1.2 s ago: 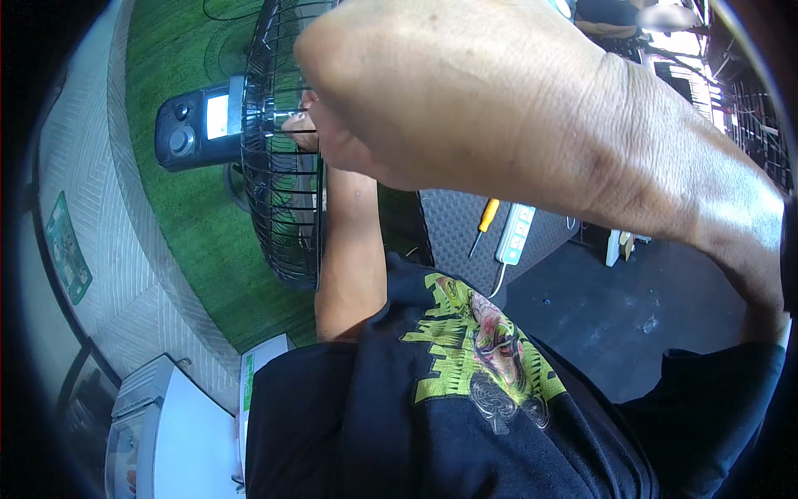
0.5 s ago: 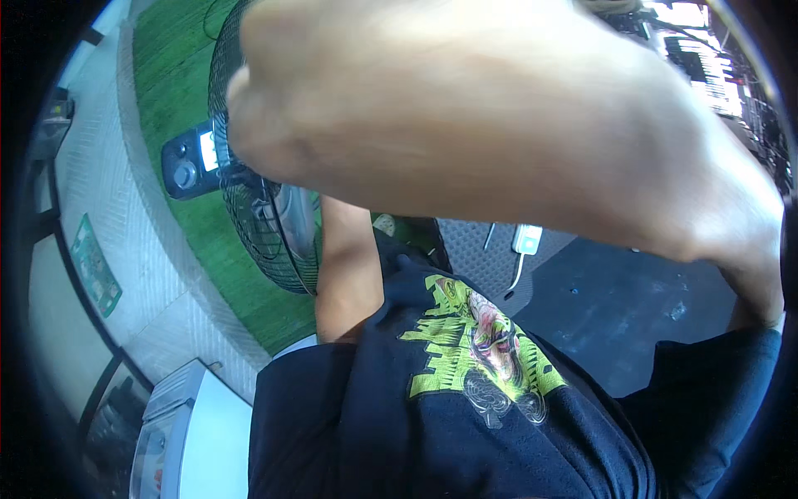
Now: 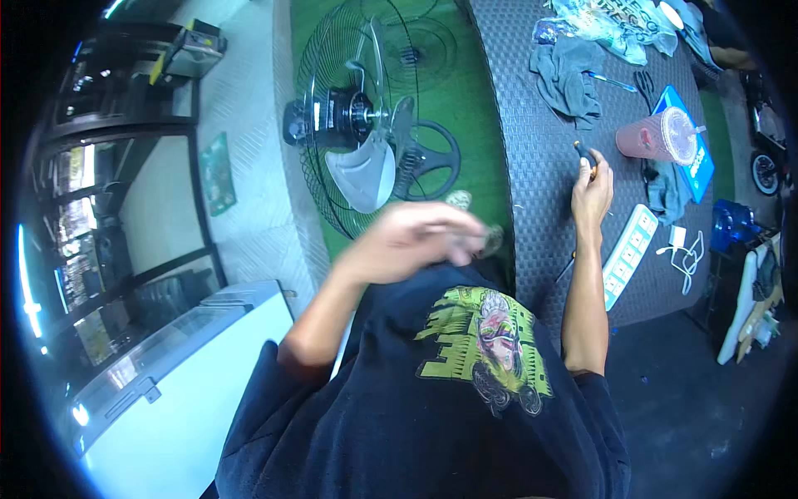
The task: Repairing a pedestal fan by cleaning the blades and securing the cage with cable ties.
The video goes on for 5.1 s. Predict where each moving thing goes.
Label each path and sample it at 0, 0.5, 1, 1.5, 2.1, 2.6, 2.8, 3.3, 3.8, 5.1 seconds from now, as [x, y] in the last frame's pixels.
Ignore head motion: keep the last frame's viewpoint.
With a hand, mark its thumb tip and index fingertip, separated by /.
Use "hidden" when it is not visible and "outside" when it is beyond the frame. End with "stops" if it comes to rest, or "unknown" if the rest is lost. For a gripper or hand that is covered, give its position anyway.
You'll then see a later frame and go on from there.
long screwdriver with black and orange handle: [579, 147] [566, 138] [566, 138] [566, 138] [572, 142] [578, 147] [576, 129] [487, 116] [431, 56] [340, 72]
grey fan blade assembly: [382, 121] [375, 114] [372, 114] [375, 115] [374, 121] [396, 122] [403, 123] [432, 119] [412, 123] [406, 121]
left hand: [455, 235]/[470, 215] [307, 109]/[306, 97] [319, 111]/[321, 107] [319, 106]/[321, 104] [167, 159]/[172, 137] [450, 147]/[400, 141] [439, 136]/[395, 141] [425, 112]/[414, 105] [414, 116]/[401, 113] [412, 118]/[406, 116]
right hand: [587, 162]/[593, 151] [400, 135]/[412, 115] [372, 141]/[377, 129] [373, 139]/[377, 127] [583, 152]/[597, 131] [594, 171]/[597, 152] [605, 162]/[601, 148] [521, 98]/[503, 56] [468, 49]/[452, 27] [374, 56]/[351, 45]

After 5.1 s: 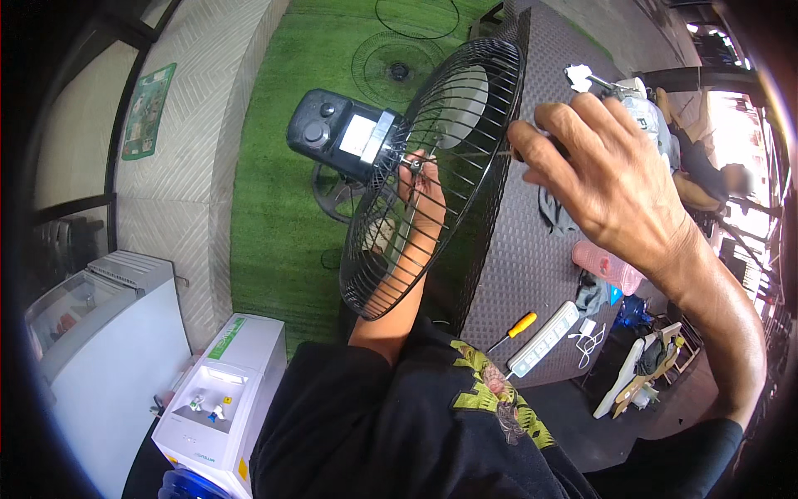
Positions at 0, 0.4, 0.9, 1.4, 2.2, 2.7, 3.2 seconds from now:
long screwdriver with black and orange handle: [511, 153] [505, 138] [498, 167] [539, 160] [573, 155] [539, 298] [537, 277]
left hand: [428, 165]/[420, 158] [435, 169]/[430, 165] [434, 169]/[435, 166] [434, 163]/[428, 162] [431, 161]/[420, 153] [427, 262]/[425, 242] [387, 242]/[336, 174]
right hand: [547, 166]/[546, 143] [543, 149]/[540, 123] [546, 179]/[560, 169] [605, 241]/[614, 235] [636, 287]/[642, 279] [535, 303]/[543, 296] [527, 286]/[546, 275]

